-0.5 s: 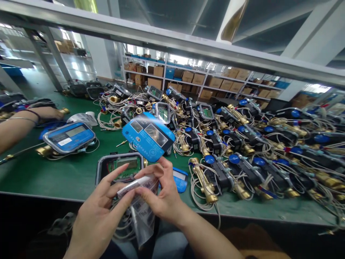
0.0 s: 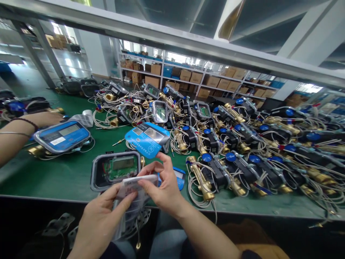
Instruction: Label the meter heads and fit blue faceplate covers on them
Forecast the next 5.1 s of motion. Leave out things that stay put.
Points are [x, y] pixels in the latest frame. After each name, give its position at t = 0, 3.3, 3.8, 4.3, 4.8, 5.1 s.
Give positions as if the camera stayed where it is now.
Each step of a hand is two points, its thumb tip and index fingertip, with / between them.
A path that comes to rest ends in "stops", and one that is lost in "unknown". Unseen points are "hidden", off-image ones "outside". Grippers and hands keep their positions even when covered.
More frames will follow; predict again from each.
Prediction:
blue faceplate cover: [147, 139] [130, 180] [139, 176] [137, 179] stops
strip of white labels: [136, 196] [192, 151] stops
small white barcode sticker: hidden [77, 173] [126, 181] [124, 185] stops
right hand: [138, 183]/[149, 155] [148, 178]/[153, 173] [160, 173]/[163, 169] [157, 176]/[160, 171] stops

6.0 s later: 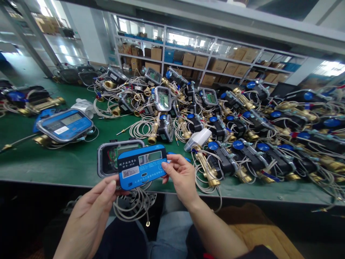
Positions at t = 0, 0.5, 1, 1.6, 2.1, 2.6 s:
blue faceplate cover: [143, 166] [141, 167] [138, 158] [129, 157] [121, 159] [121, 161]
small white barcode sticker: [130, 172] [129, 172] [125, 163] [117, 162] [109, 165] [108, 164]
left hand: [117, 180]/[122, 175] [124, 178]/[120, 173] [119, 172]/[116, 166] [108, 175]/[103, 175] [103, 177]/[98, 179] unknown
right hand: [162, 162]/[165, 158] [160, 162]/[163, 160] [156, 157]/[159, 155] [150, 155]/[156, 147] [146, 160]/[149, 164] [140, 162]/[143, 167]

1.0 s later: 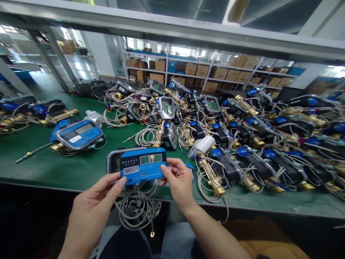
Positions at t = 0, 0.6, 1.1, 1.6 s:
blue faceplate cover: [143, 165] [135, 164] [128, 166] [127, 168]
small white barcode sticker: [131, 170] [124, 169] [117, 172] [115, 171]
left hand: [126, 179]/[122, 173] [115, 181]/[111, 182] [111, 183]/[106, 185] unknown
right hand: [160, 164]/[163, 162] [154, 162]/[160, 155] [150, 167]/[153, 171] [145, 169]/[148, 174]

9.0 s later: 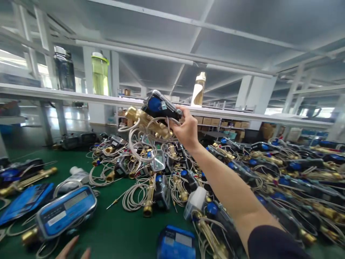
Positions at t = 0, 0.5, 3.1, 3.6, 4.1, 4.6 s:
meter with brass pipe and cable: [159, 112] [81, 258] [98, 258] stops
strip of white labels: [195, 201] [195, 201] [143, 238] outside outside outside
right hand: [168, 121]/[172, 109] outside/[98, 245] [154, 218]/[161, 222] [136, 244]/[137, 232] unknown

